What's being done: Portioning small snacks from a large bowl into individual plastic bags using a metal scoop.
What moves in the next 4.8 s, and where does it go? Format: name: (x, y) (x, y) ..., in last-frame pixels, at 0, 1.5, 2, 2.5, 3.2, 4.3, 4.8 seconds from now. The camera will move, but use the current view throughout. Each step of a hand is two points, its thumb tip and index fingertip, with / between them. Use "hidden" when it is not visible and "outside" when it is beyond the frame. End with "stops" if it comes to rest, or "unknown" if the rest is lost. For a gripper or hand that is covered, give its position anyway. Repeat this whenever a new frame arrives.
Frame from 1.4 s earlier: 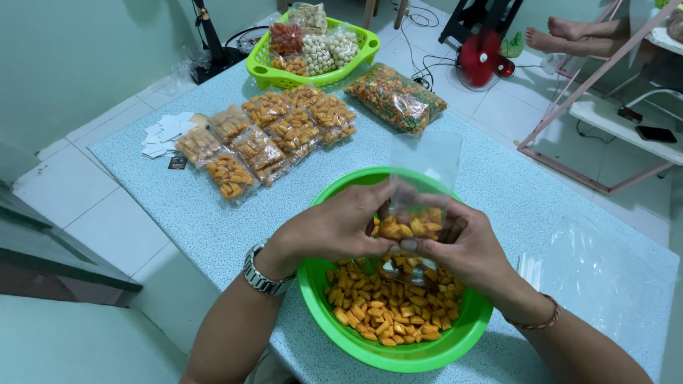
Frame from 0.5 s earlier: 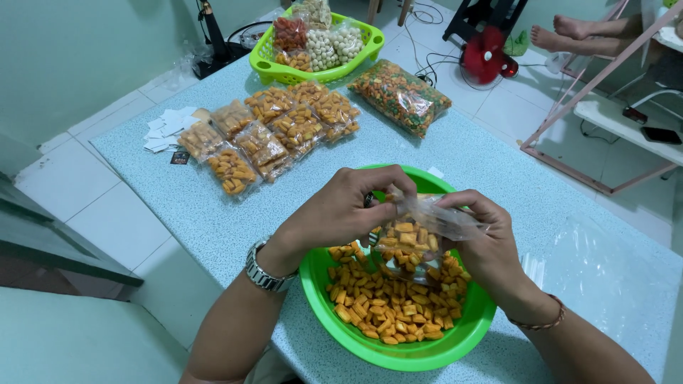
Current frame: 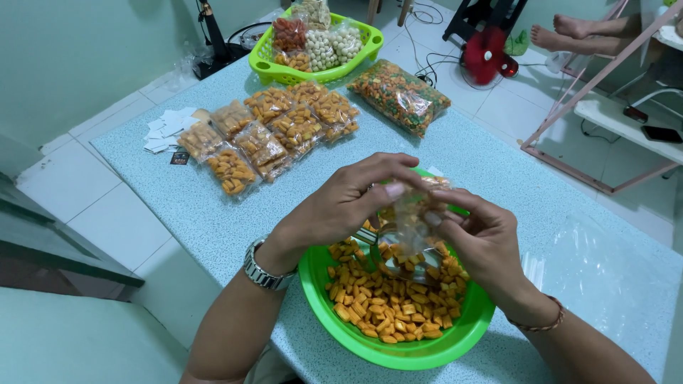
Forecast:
small clear bag of orange snacks: (411, 213) (418, 215) (240, 120) (161, 115) (427, 232) (427, 229) (433, 226)
left hand: (389, 196)/(427, 190) (416, 215)/(429, 188) (236, 125)/(232, 103) (159, 114)/(160, 100) (426, 229)/(427, 211) (461, 252)/(430, 193) (426, 211)/(425, 201)
right hand: (428, 220)/(432, 193) (431, 226)/(433, 202) (417, 230)/(412, 206) (418, 238)/(408, 219) (419, 241)/(409, 210) (428, 223)/(431, 223) (419, 240)/(422, 196)

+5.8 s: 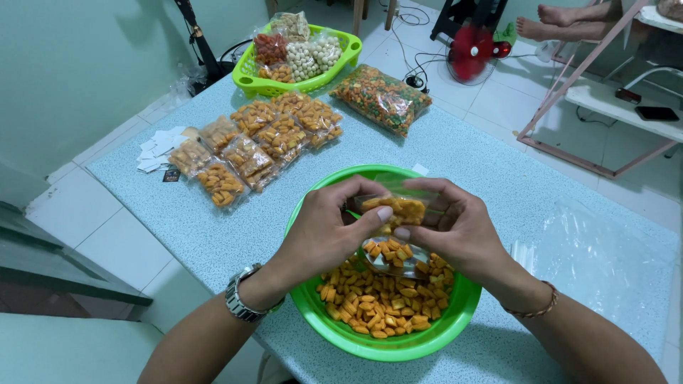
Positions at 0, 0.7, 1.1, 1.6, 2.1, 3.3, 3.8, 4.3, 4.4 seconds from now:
small clear bag of orange snacks: (394, 211) (397, 221) (398, 224) (395, 219) (381, 216) (189, 150) (196, 151) stops
left hand: (391, 211)/(390, 195) (383, 203)/(392, 194) (383, 207)/(398, 194) (370, 208)/(386, 203) (358, 222)/(363, 195) (178, 174)/(198, 166) (329, 274)/(345, 275) outside outside
right hand: (399, 238)/(400, 183) (412, 215)/(395, 192) (419, 208)/(396, 192) (399, 241)/(392, 203) (406, 231)/(399, 218) (431, 223)/(418, 212) (573, 238)/(569, 209) (566, 235)/(575, 212) (568, 233)/(575, 210)

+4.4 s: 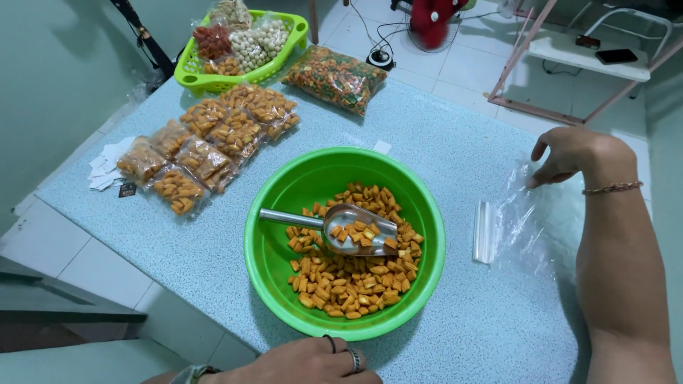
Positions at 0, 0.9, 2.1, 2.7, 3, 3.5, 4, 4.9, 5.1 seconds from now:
empty clear plastic bag: hidden hidden (550, 358) (547, 299) (456, 240) (437, 237) (394, 236) (404, 279) (413, 289)
left hand: outside/(367, 381) outside/(384, 383) (534, 377)/(518, 369) (497, 286)/(508, 267) (395, 217)/(394, 219) (391, 249)/(413, 238) (373, 259)/(404, 221) (419, 313)/(420, 267) (419, 305)/(413, 284)
right hand: (532, 188)/(537, 164) (570, 157)/(574, 116) (525, 138)/(540, 108) (551, 147)/(524, 129) (499, 284)/(448, 173) (452, 258)/(422, 203) (453, 256)/(422, 193) (425, 261)/(394, 260) (440, 267)/(427, 270)

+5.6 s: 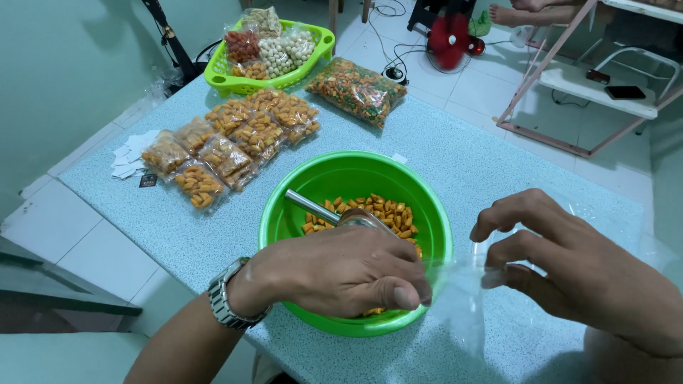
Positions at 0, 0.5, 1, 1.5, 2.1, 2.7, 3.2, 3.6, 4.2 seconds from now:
empty clear plastic bag: (454, 309) (459, 337) (438, 336) (441, 305) (463, 355) (427, 321) (494, 318) (480, 311) (425, 305)
left hand: (415, 304)/(416, 303) (409, 340)/(428, 338) (392, 363)/(419, 361) (409, 297)/(408, 290) (441, 357)/(435, 356) (427, 287)/(396, 310) (429, 308)/(415, 263) (435, 343)/(443, 301) (397, 277)/(385, 266)
right hand: (488, 279)/(489, 270) (485, 312)/(479, 291) (462, 291)/(455, 294) (468, 300)/(480, 288) (468, 330)/(497, 329) (425, 307)/(471, 300) (448, 266)/(463, 256) (451, 282)/(430, 271) (415, 260)/(426, 239)

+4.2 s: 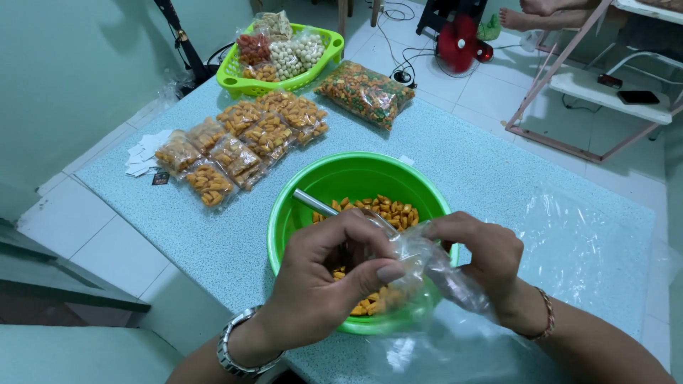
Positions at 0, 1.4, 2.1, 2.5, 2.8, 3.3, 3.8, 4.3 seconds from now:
empty clear plastic bag: (427, 299) (409, 341) (397, 354) (393, 360) (375, 358) (374, 353) (382, 358) (385, 324)
left hand: (399, 269)/(387, 259) (383, 336)/(385, 307) (365, 352)/(378, 333) (358, 375)/(378, 372) (361, 362)/(363, 363) (339, 347)/(348, 318) (340, 355)/(371, 362) (360, 291)/(371, 306)
right hand: (419, 256)/(429, 236) (459, 311)/(456, 316) (455, 347)/(438, 360) (446, 357)/(437, 369) (418, 352)/(406, 358) (423, 329)/(407, 332) (439, 345)/(405, 332) (437, 282)/(422, 290)

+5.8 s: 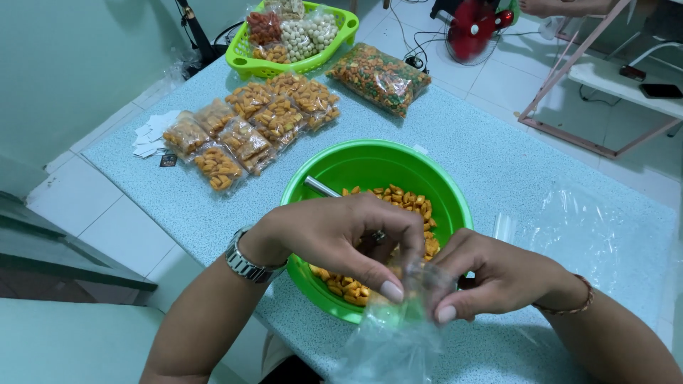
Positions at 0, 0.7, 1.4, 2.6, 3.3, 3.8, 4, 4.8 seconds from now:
empty clear plastic bag: (397, 331) (427, 231) (440, 233) (430, 222) (455, 204) (443, 190) (443, 190) (463, 189)
left hand: (399, 292)/(409, 263) (420, 244)/(421, 207) (449, 226)/(438, 170) (424, 226)/(389, 156) (414, 235)/(393, 172) (439, 233)/(406, 164) (413, 224)/(383, 159) (402, 198)/(363, 145)
right hand: (443, 320)/(429, 319) (460, 240)/(437, 218) (483, 223)/(464, 230) (488, 203)/(467, 214) (521, 184)/(495, 187) (475, 253)/(456, 216) (471, 230)/(465, 207) (473, 238)/(475, 226)

